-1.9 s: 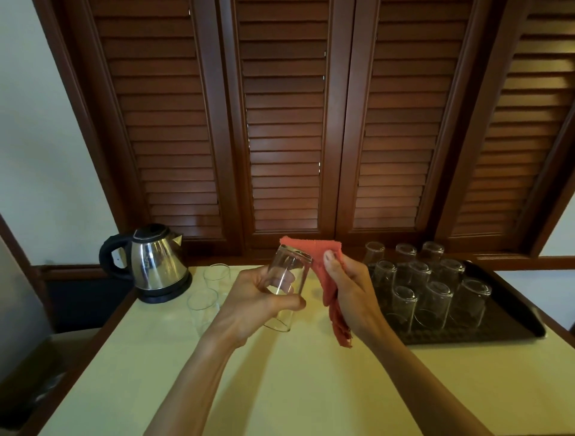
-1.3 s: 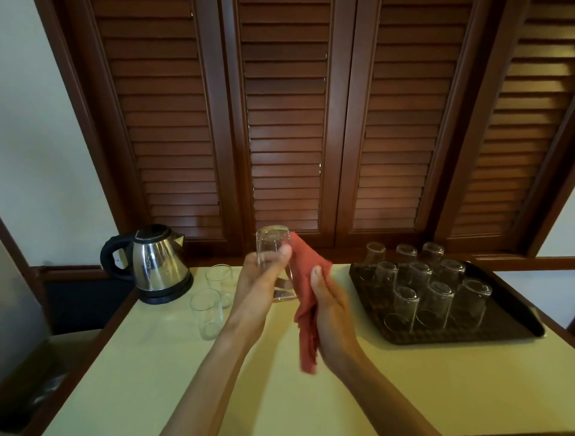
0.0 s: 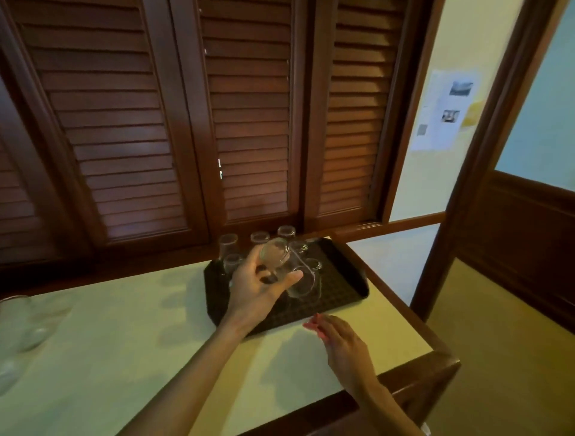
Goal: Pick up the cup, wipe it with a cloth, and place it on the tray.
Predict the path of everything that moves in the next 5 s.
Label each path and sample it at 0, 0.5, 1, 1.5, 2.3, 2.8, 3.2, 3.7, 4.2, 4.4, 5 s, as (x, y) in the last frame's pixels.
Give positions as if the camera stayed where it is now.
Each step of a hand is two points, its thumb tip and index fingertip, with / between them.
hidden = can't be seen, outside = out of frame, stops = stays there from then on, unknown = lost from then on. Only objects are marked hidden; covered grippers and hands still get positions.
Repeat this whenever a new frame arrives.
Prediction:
clear drinking glass: (287, 268) (321, 225) (317, 230) (315, 236) (311, 238) stops
clear drinking glass: (5, 364) (5, 364) (5, 364) (5, 364) (5, 364) (5, 364) (5, 364) (27, 324) (19, 302) (33, 316) (34, 310)
red cloth: (314, 326) (323, 327) (334, 291) (333, 290) (334, 290) (213, 367) (103, 392) (64, 307) outside (17, 304) outside
left hand: (301, 274)/(284, 248) (332, 231)/(320, 212) (325, 235)/(316, 218) (323, 240)/(312, 222) (319, 219)/(310, 208) (146, 272)/(141, 273) (4, 362)/outside outside outside/(18, 280) outside/(34, 282) outside/(38, 278)
right hand: (316, 337)/(312, 324) (327, 343)/(321, 327) (337, 297)/(330, 291) (337, 296)/(330, 293) (341, 298)/(331, 293) (223, 368)/(209, 359) (116, 393)/(97, 397) (69, 283)/(69, 286) outside (3, 293)/(29, 248) outside

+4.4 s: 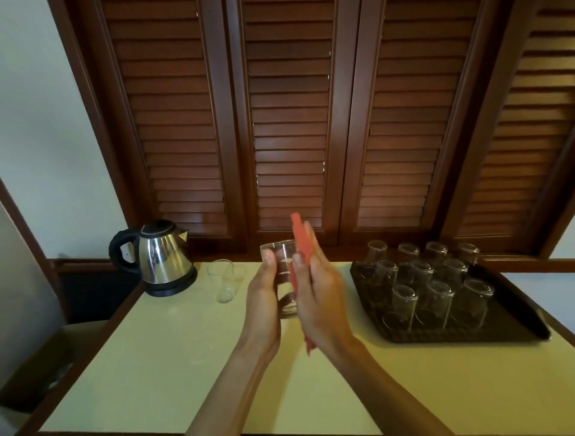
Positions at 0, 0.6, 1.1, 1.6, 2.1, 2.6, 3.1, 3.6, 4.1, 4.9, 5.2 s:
clear drinking glass: (282, 277) (282, 272) (285, 278) (283, 255) (302, 276) (296, 265) (306, 262) (305, 248) (313, 263) (310, 246) (305, 252)
red cloth: (301, 265) (299, 261) (285, 257) (298, 269) (325, 274) (317, 291) (328, 274) (325, 290) (331, 271) (324, 292) (324, 294)
left hand: (268, 251)/(304, 251) (271, 253)/(305, 249) (278, 264)/(300, 254) (283, 241)/(302, 238) (302, 257)/(315, 246) (287, 237)/(305, 237) (318, 257)/(295, 232) (313, 249)/(291, 232) (318, 255)/(309, 237) (299, 234)/(292, 218) (296, 235)/(301, 221)
right hand: (299, 255)/(306, 226) (293, 258)/(296, 227) (288, 279)/(291, 243) (297, 272)/(299, 239) (330, 255)/(309, 251) (319, 263)/(304, 254) (330, 248)/(310, 244) (330, 258)/(307, 255) (340, 253)/(318, 246) (331, 264)/(313, 257) (332, 264)/(309, 263)

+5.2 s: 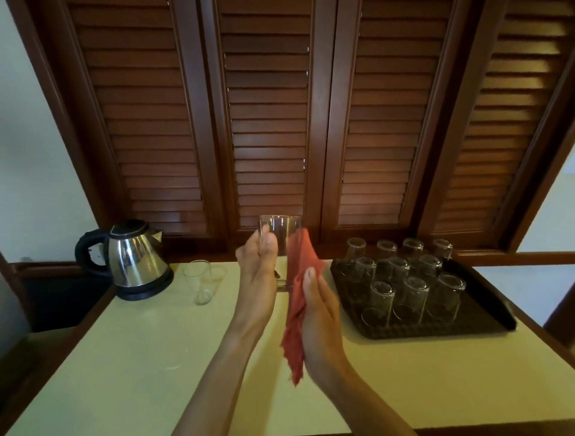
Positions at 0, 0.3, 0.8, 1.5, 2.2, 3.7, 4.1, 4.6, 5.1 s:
clear drinking glass: (280, 252) (290, 258) (286, 243) (274, 254) (273, 260) (279, 278) (266, 271) (261, 262) (269, 251)
red cloth: (298, 295) (304, 273) (297, 297) (294, 299) (294, 301) (299, 279) (286, 307) (299, 301) (294, 307)
left hand: (270, 234)/(276, 220) (275, 238)/(279, 221) (275, 241)/(262, 217) (276, 234)/(268, 228) (262, 242)/(270, 238) (270, 253)/(291, 249) (256, 246)/(274, 251) (269, 262)/(248, 240) (273, 253)/(245, 227)
right hand: (306, 263)/(284, 263) (311, 249)/(289, 244) (305, 263)/(285, 254) (295, 274)/(280, 267) (293, 273)/(275, 264) (300, 252)/(278, 252) (291, 259)/(266, 264) (314, 266)/(284, 278) (315, 261)/(288, 276)

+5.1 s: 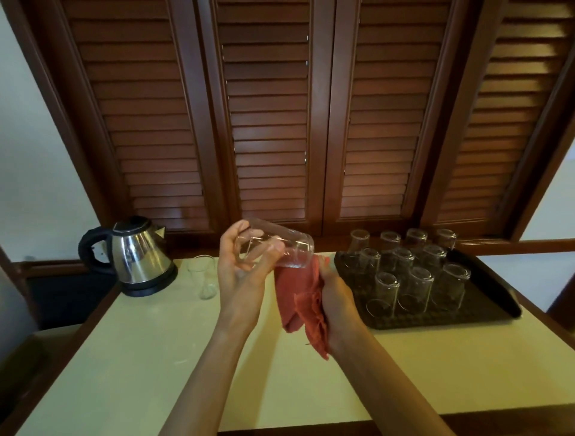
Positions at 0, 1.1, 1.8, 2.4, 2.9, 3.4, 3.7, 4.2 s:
clear drinking glass: (275, 244) (279, 250) (267, 247) (289, 257) (293, 257) (287, 259) (288, 247) (294, 256)
red cloth: (301, 299) (273, 241) (263, 262) (305, 262) (305, 279) (302, 279) (304, 285) (311, 271)
left hand: (279, 246)/(249, 220) (266, 260)/(281, 247) (265, 274)/(278, 255) (278, 251)/(290, 240) (293, 241)/(298, 234) (283, 242)/(293, 243) (289, 236)/(286, 225) (289, 241)/(293, 229)
right hand: (321, 253)/(294, 268) (270, 266)/(263, 234) (267, 278)/(258, 246) (308, 234)/(287, 237) (309, 246)/(290, 241) (305, 247)/(285, 244) (310, 250)/(288, 249) (317, 240)/(294, 239)

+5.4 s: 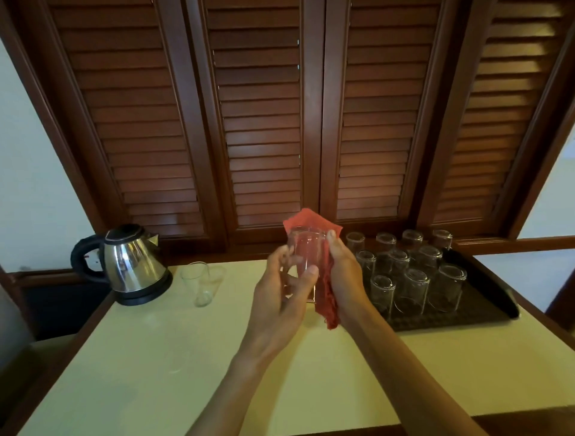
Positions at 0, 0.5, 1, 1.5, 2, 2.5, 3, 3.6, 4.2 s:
clear drinking glass: (305, 264) (287, 238) (299, 256) (279, 247) (298, 260) (335, 272) (322, 254) (350, 253) (494, 254)
red cloth: (319, 256) (303, 293) (317, 265) (300, 302) (322, 314) (366, 300) (342, 276) (394, 305) (501, 352)
left hand: (313, 261)/(302, 242) (280, 225)/(286, 221) (311, 255)/(297, 229) (284, 229)/(282, 227) (296, 257)/(296, 255) (350, 281)/(332, 259) (326, 246)/(326, 255) (364, 266)/(341, 238) (517, 260)/(497, 234)
right hand: (329, 232)/(303, 237) (307, 256)/(288, 255) (319, 240)/(295, 240) (302, 266)/(285, 267) (330, 267)/(309, 277) (370, 258)/(348, 267) (339, 295)/(328, 278) (400, 275)/(382, 279) (475, 360)/(474, 328)

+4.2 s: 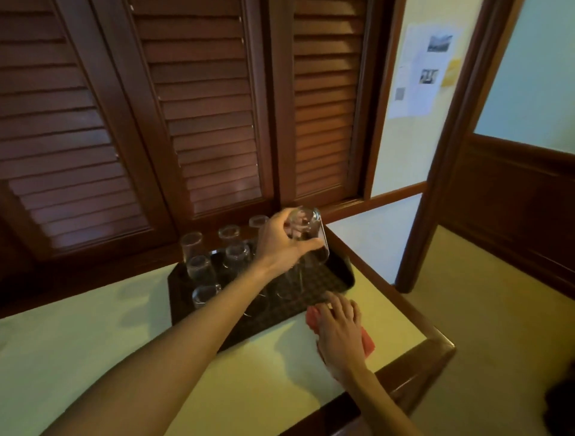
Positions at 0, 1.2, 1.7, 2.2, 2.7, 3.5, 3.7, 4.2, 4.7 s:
red cloth: (334, 330) (332, 323) (332, 320) (305, 338) outside outside outside outside outside
left hand: (324, 241)/(307, 215) (314, 245)/(297, 226) (317, 231)/(301, 219) (159, 266)/(159, 268) outside outside outside outside outside
right hand: (313, 346)/(311, 312) (310, 316)/(310, 294) (312, 312)/(310, 295) (293, 331)/(295, 311) (81, 429)/(71, 420) outside outside outside outside

